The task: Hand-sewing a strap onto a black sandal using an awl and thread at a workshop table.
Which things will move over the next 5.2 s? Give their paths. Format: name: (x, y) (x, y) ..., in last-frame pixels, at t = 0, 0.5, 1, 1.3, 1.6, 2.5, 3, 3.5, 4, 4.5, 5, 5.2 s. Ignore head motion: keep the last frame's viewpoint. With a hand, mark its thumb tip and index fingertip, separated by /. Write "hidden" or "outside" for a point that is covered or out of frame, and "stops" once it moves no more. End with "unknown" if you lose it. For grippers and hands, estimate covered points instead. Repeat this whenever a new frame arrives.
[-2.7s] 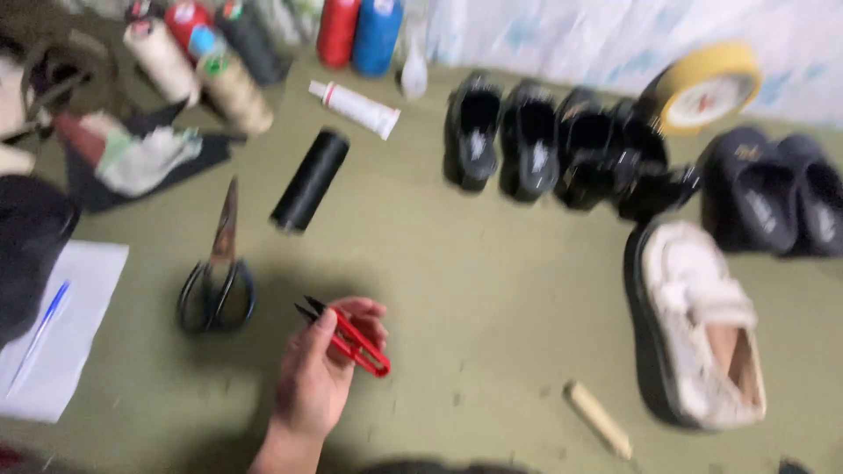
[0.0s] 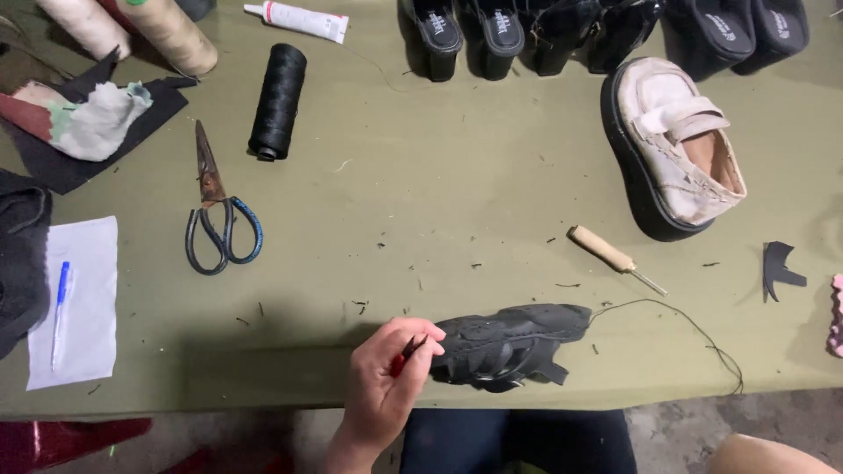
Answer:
red thread snips: (406, 354) (374, 358) (562, 392) (624, 386) (649, 371) (634, 357) (627, 352) (647, 345) (646, 346) (662, 356) stops
black strapped sandal: (507, 345) (507, 345) (507, 345) (507, 345) (507, 345) (516, 343) (519, 347) (547, 338) (537, 339) stops
left hand: (425, 342)/(437, 356) (396, 345)/(410, 366) (530, 362)/(588, 356) (623, 361)/(661, 341) (612, 415)/(597, 340) (468, 376)/(449, 325) (478, 385)/(464, 329) (495, 356)/(487, 311) (489, 373)/(453, 339) (527, 467)/(533, 451) (517, 470)/(526, 446) (517, 465)/(524, 443)

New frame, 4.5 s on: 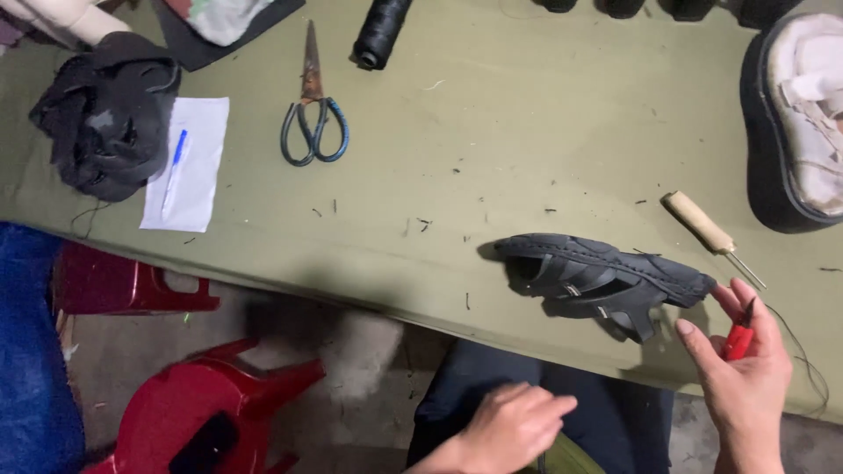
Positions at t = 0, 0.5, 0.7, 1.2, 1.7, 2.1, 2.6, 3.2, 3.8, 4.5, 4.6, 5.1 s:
red thread snips: (739, 337) (738, 345) (737, 341) (725, 327) (726, 327) (712, 320) (680, 300) (679, 302) (689, 311) (686, 339) (677, 335) (669, 338)
black strapped sandal: (599, 280) (598, 282) (601, 283) (598, 281) (595, 282) (588, 277) (566, 263) stops
loose length of black thread: (790, 337) (790, 337) (790, 337) (790, 337) (790, 337) (790, 337) (790, 337) (790, 337) (778, 351) (767, 360) (758, 360) (747, 359)
left hand: (552, 409)/(563, 395) (540, 416)/(554, 398) (540, 412)/(553, 395) (542, 406)/(558, 388) (564, 386)/(575, 376) (551, 374)/(563, 354) (529, 344)/(537, 312) (530, 351)/(538, 323) (540, 357)/(552, 337) (586, 329)/(606, 319) (590, 325)/(611, 316) (603, 321)/(621, 316)
right hand: (680, 325)/(733, 282) (683, 332)/(733, 289) (684, 329)/(732, 284) (677, 315)/(717, 274) (681, 315)/(708, 279) (673, 307)/(699, 270) (645, 293)/(670, 257) (644, 297)/(667, 259) (653, 306)/(680, 260) (649, 331)/(678, 285) (643, 332)/(663, 292) (635, 332)/(644, 324)

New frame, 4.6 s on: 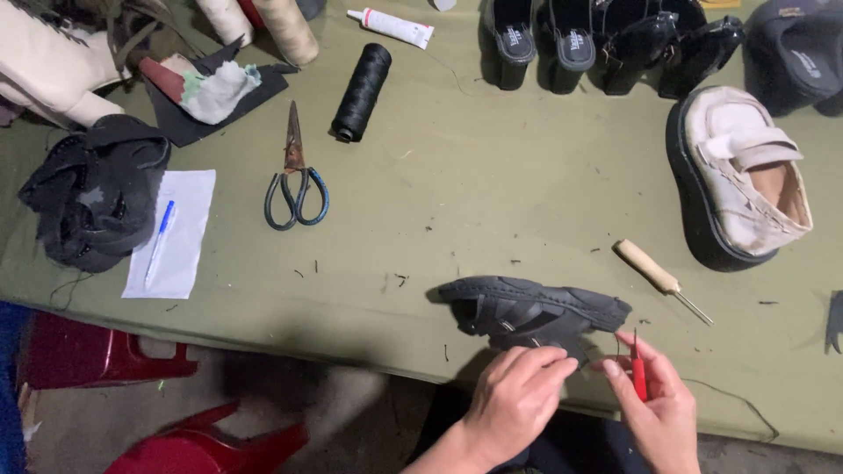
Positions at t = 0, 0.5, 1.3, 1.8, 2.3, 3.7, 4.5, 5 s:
red thread snips: (639, 373) (636, 375) (651, 351) (651, 319) (653, 324) (642, 346) (632, 342) (626, 344)
loose length of black thread: (722, 391) (708, 386) hidden hidden hidden (610, 337) (600, 352) (604, 342)
left hand: (555, 368)/(571, 359) (565, 364)/(580, 359) (518, 323)/(506, 295) (520, 320)/(516, 301) (510, 336)/(511, 312) (544, 345)/(552, 332) (542, 342)/(554, 335) (559, 334)/(570, 329)
right hand: (608, 371)/(622, 332) (605, 372)/(612, 363) (621, 341)/(642, 306) (626, 311)/(625, 294) (623, 317)/(625, 295) (625, 351)/(627, 323) (623, 349)/(618, 333) (623, 355)/(619, 332)

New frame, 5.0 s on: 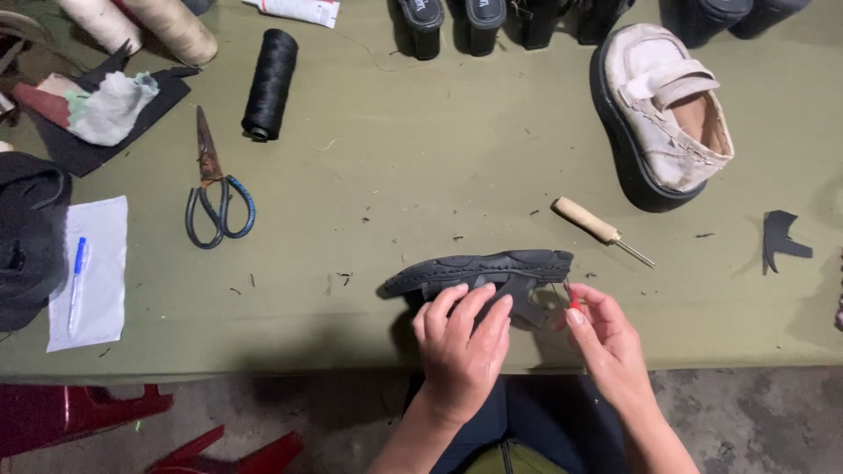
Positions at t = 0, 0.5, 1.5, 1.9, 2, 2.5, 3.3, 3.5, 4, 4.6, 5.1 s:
red thread snips: (574, 303) (613, 306) (603, 201) (620, 234) (618, 232) (630, 295) (539, 273) (570, 282) (610, 311) (598, 342) (577, 323)
black strapped sandal: (478, 280) (479, 277) (474, 238) (479, 249) (478, 250) (477, 255) (475, 237) (474, 238) (476, 239) (478, 248) (478, 248)
loose length of black thread: (558, 303) (563, 306) (597, 278) (599, 285) (598, 283) (593, 324) (585, 297) (565, 251) (569, 259) (572, 261) (570, 254)
left hand: (499, 309)/(508, 302) (526, 292)/(531, 283) (498, 256)/(516, 220) (508, 264)/(533, 246) (511, 266)/(535, 253) (502, 271)/(516, 272) (506, 243)/(517, 230) (506, 236)/(518, 225) (506, 244)/(518, 225) (550, 330)/(561, 318) (542, 330)/(547, 329)
right hand: (572, 315)/(568, 291) (588, 303)/(597, 282) (572, 207)/(576, 211) (587, 235)/(590, 238) (587, 235)/(590, 236) (587, 282)/(612, 298) (516, 278)/(525, 297) (536, 285)/(545, 301) (576, 309)/(575, 319) (561, 342)/(565, 353) (552, 323)/(534, 298)

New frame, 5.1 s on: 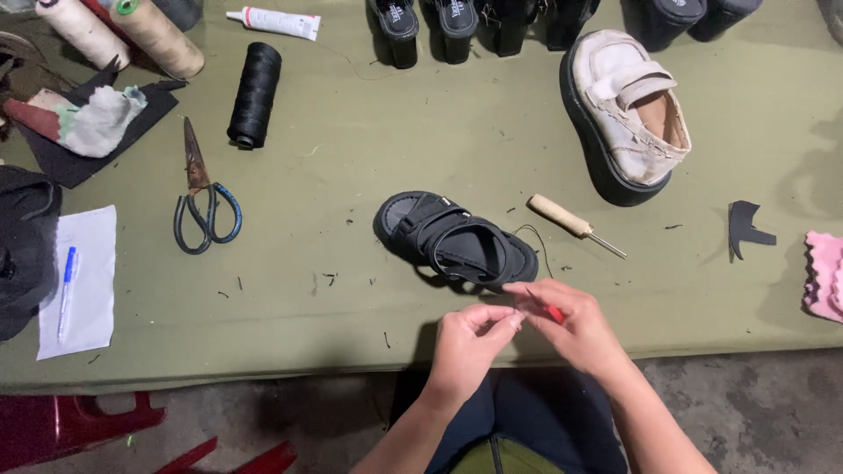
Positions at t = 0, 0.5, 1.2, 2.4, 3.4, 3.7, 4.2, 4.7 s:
red thread snips: (551, 311) (541, 264) (555, 241) (548, 257) (538, 261) stops
black strapped sandal: (456, 244) (443, 236) (440, 233) (457, 239) stops
loose length of black thread: (541, 245) (522, 239) (519, 250) (508, 241) (501, 255) (502, 255) (504, 251) (501, 258)
left hand: (517, 318)/(522, 317) (504, 292)/(518, 291) (516, 264)/(518, 264) (505, 234)/(488, 246) (496, 265)/(487, 263) (495, 264)/(488, 265) (487, 289)/(482, 227) (489, 264)/(494, 261)
right hand: (528, 312)/(509, 289) (510, 266)/(504, 265) (523, 242)/(523, 238) (511, 254)/(511, 251) stops

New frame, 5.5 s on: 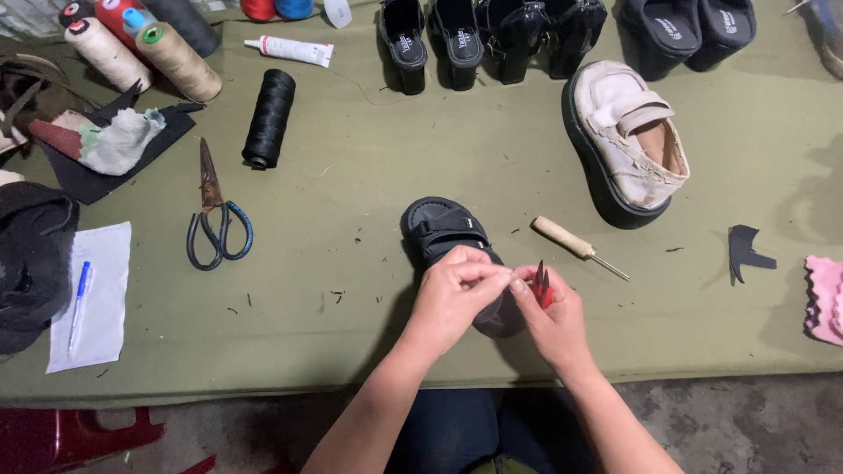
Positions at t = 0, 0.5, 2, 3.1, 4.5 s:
red thread snips: (541, 288) (539, 290) (523, 296) (534, 290) (532, 295)
loose length of black thread: (511, 275) (511, 273) (485, 287) (491, 285) (498, 278)
left hand: (506, 286)/(510, 278) (509, 272)/(514, 265) (477, 289)/(469, 290) (476, 294)/(480, 289) (491, 281)/(495, 274)
right hand: (516, 285)/(513, 281) (509, 287)/(511, 282) (490, 292)/(491, 288) (504, 286)/(506, 285) (501, 288)/(497, 280)

